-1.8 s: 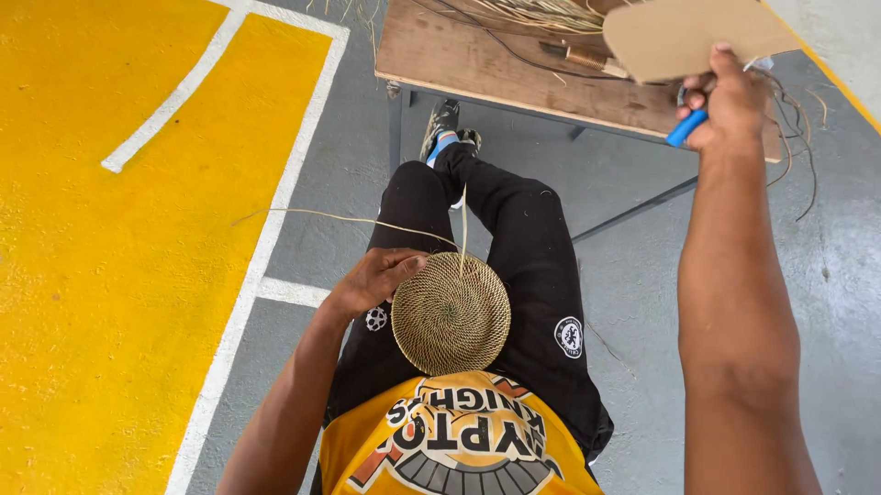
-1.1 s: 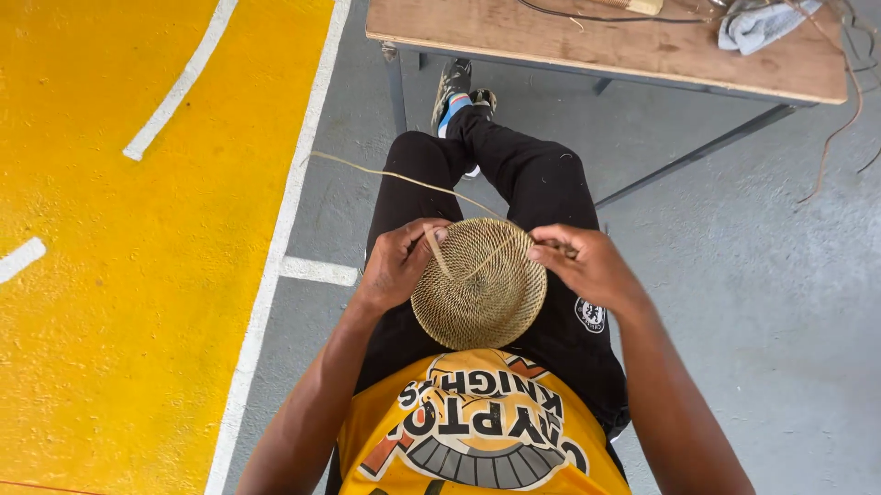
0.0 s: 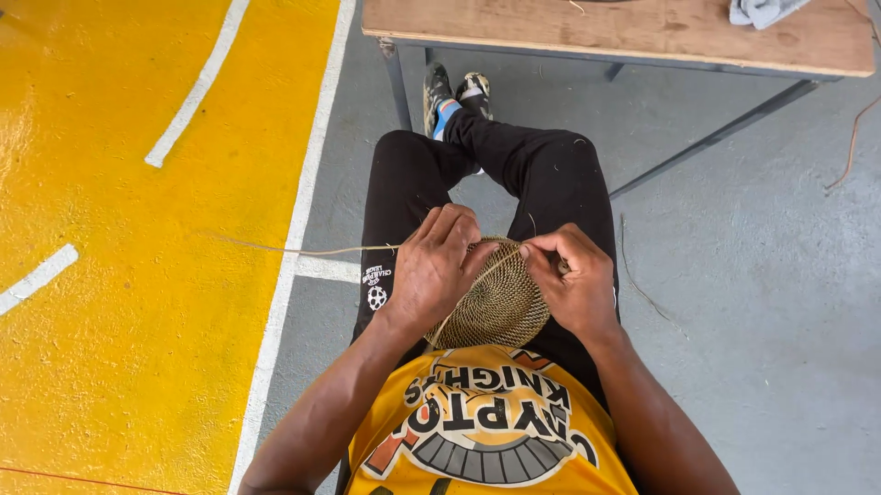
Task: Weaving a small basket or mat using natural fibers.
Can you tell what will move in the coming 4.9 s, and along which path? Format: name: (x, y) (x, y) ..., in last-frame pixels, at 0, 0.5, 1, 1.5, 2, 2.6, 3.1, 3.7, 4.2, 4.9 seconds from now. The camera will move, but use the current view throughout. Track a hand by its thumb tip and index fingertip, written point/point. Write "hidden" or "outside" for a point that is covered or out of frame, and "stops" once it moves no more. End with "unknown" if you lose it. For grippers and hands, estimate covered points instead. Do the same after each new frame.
short pale weaving strip: (465, 293) (458, 306) (461, 301) (476, 304) (471, 307) (603, 183) (551, 222) (546, 223) (537, 227) (537, 202)
long core fiber strand: (324, 252) (318, 263) (319, 315) (341, 278) (304, 287) (354, 269) stops
left hand: (494, 243)/(471, 236) (501, 245)/(465, 225) (475, 241)/(473, 217) (488, 238)/(487, 233) (485, 241)/(480, 233) (489, 235)/(485, 233) (485, 237)/(483, 236) (485, 239)/(483, 239) (487, 238)/(485, 239) (487, 235)/(491, 229)
right hand: (525, 247)/(531, 250) (522, 257)/(521, 247) (520, 260)/(518, 250) (525, 247)/(525, 239) (524, 255)/(523, 245) (619, 164)/(643, 146) (560, 191)/(558, 186) (541, 210)/(539, 210) (517, 232)/(516, 210) (520, 238)/(523, 234)

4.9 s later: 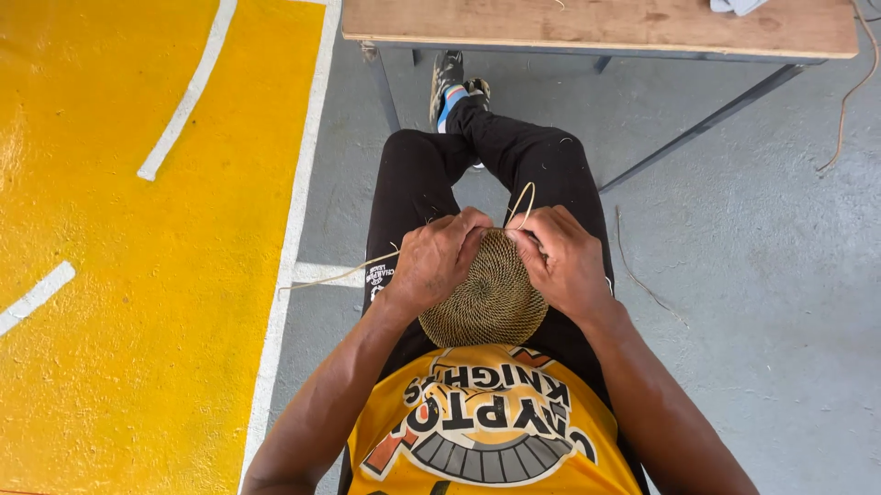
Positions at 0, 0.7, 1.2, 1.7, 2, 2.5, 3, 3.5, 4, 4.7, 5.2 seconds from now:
short pale weaving strip: (527, 195) (508, 193) (510, 209) (496, 253) (504, 262) (528, 228) (533, 229) (532, 229) (515, 218) (510, 194) (496, 206)
left hand: (480, 231)/(483, 225) (470, 235)/(502, 219) (477, 237)/(504, 220) (474, 236)/(503, 218) (480, 228)/(490, 204) (482, 229)/(480, 219) (484, 233)/(481, 222) (483, 233)/(483, 224) (478, 231)/(478, 224) (482, 235)/(505, 219) (476, 230)/(497, 210)
right hand: (512, 232)/(515, 228) (510, 236)/(516, 234) (493, 275)/(499, 273) (489, 299)/(483, 299) (516, 294)/(518, 271) (521, 209)/(519, 199) (517, 214)/(516, 211) (512, 215)/(508, 216) (515, 213)/(511, 205) (505, 198)/(508, 193) (489, 261)/(494, 267)

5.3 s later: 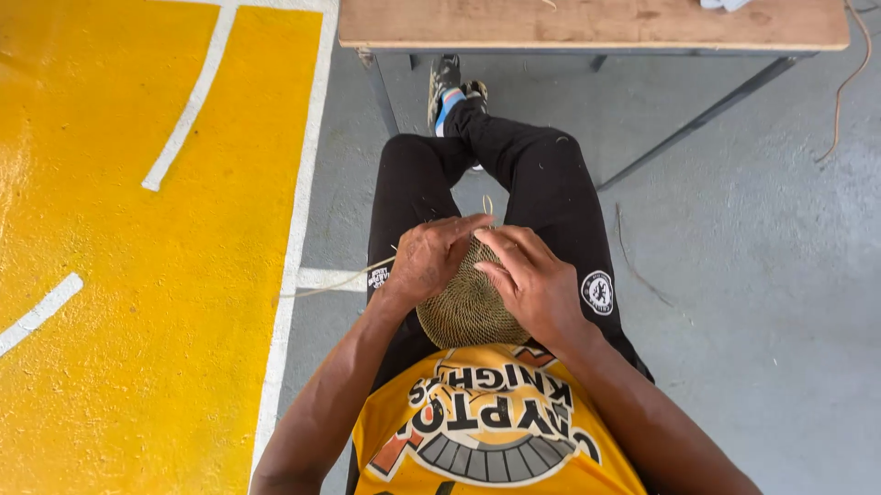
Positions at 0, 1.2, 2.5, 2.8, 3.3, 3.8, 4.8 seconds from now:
short pale weaving strip: (487, 210) (508, 234) (499, 208) (495, 212) (483, 262) (500, 236) (510, 241)
left hand: (467, 237)/(486, 215) (469, 237)/(472, 226) (467, 233)/(474, 227) (474, 233)/(471, 228) (475, 235)/(470, 232) (474, 242)/(485, 231) (481, 237)/(483, 230)
right hand: (480, 265)/(482, 250) (504, 212)/(496, 197) (490, 253)/(492, 239) (485, 248)/(490, 242) (469, 319)/(464, 309) (516, 210)/(508, 191) (507, 226)/(505, 224)

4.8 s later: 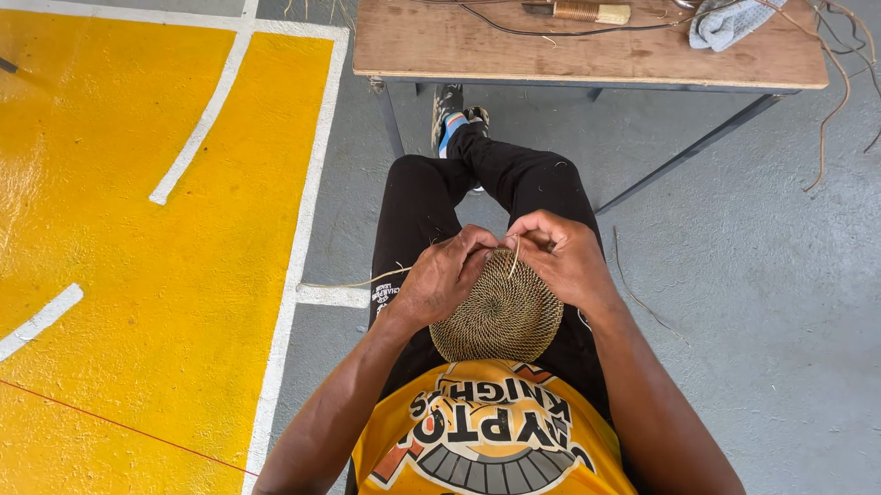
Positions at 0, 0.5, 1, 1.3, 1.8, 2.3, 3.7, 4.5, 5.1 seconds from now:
short pale weaving strip: (515, 256) (516, 248) (517, 233) (496, 257) (514, 261) (519, 245) (514, 249) (499, 274) (508, 248)
long core fiber strand: (355, 285) (353, 286) (350, 289) (348, 289) (342, 301) (332, 290) (346, 283) (347, 285) (351, 290)
right hand: (511, 241)/(510, 239) (513, 247)/(513, 252) (506, 260)/(511, 250) (494, 296)/(492, 287) (523, 272)/(527, 258) (517, 228)/(512, 219) (513, 240)/(507, 237) (502, 323)/(490, 313) (517, 235)/(515, 220)

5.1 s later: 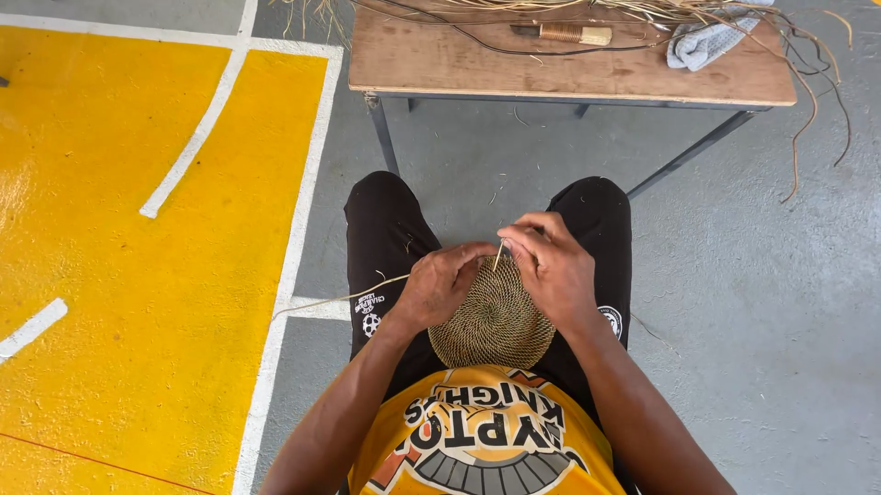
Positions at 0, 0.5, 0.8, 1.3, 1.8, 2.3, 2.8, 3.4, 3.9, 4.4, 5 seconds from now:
short pale weaving strip: (498, 254) (506, 250) (508, 251) (503, 255) (502, 252) (501, 267) (493, 264) (492, 256) (495, 255) (496, 248) (484, 268)
long core fiber strand: (344, 297) (349, 294) (348, 295) (347, 296) (348, 289) (294, 256) (219, 241) (251, 297) (222, 298) (284, 282) (321, 287)
left hand: (476, 264)/(490, 250) (477, 261)/(481, 241) (475, 262)/(480, 243) (477, 261)/(480, 245) (476, 259)/(479, 244) (462, 263)/(446, 268) (473, 267)/(445, 267) (467, 261)/(456, 258) (470, 258)/(456, 261) (473, 255)/(470, 250) (474, 256)/(467, 257)
right hand: (507, 242)/(505, 227) (508, 237)/(506, 228) (510, 240)/(507, 233) (502, 249)/(498, 244) (515, 268)/(510, 256) (506, 276)/(505, 262) (500, 272)/(498, 263) (499, 266)/(499, 256) (500, 262)/(504, 258) (489, 275)/(491, 260) (479, 306)/(494, 276)

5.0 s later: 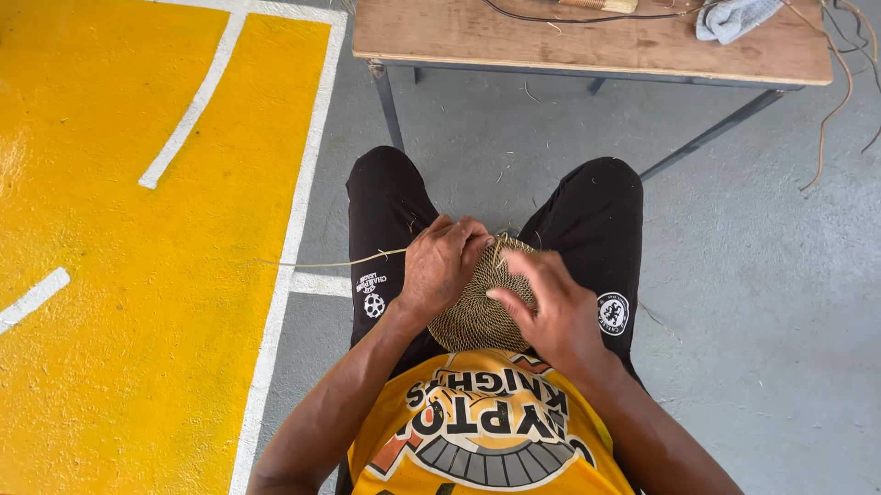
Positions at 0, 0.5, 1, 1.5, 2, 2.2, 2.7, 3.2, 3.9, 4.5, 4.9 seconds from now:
short pale weaving strip: (498, 252) (495, 256) (512, 236) (521, 235) (519, 240) (512, 241) (497, 242) (491, 257) (513, 237) stops
long core fiber strand: (330, 264) (333, 266) (316, 260) (312, 257) (310, 256) (315, 265) (314, 268) (314, 274) (315, 276) (314, 273) (311, 270)
left hand: (488, 239)/(480, 240) (490, 243)/(472, 246) (481, 248)/(479, 243) (489, 248)/(486, 243) (489, 249)/(487, 245) (483, 252)/(499, 233) (481, 247)/(488, 235) (482, 242)/(473, 242) (485, 246)/(485, 229) stops
right hand: (491, 290)/(508, 260) (495, 288)/(492, 281) (516, 220)/(515, 207) (522, 224)/(518, 214) (516, 235)/(510, 229) (517, 238)/(508, 233) (495, 258)/(497, 252) (489, 293)/(488, 288) (515, 227)/(514, 215) (508, 239)/(503, 238) (509, 237)/(505, 236)

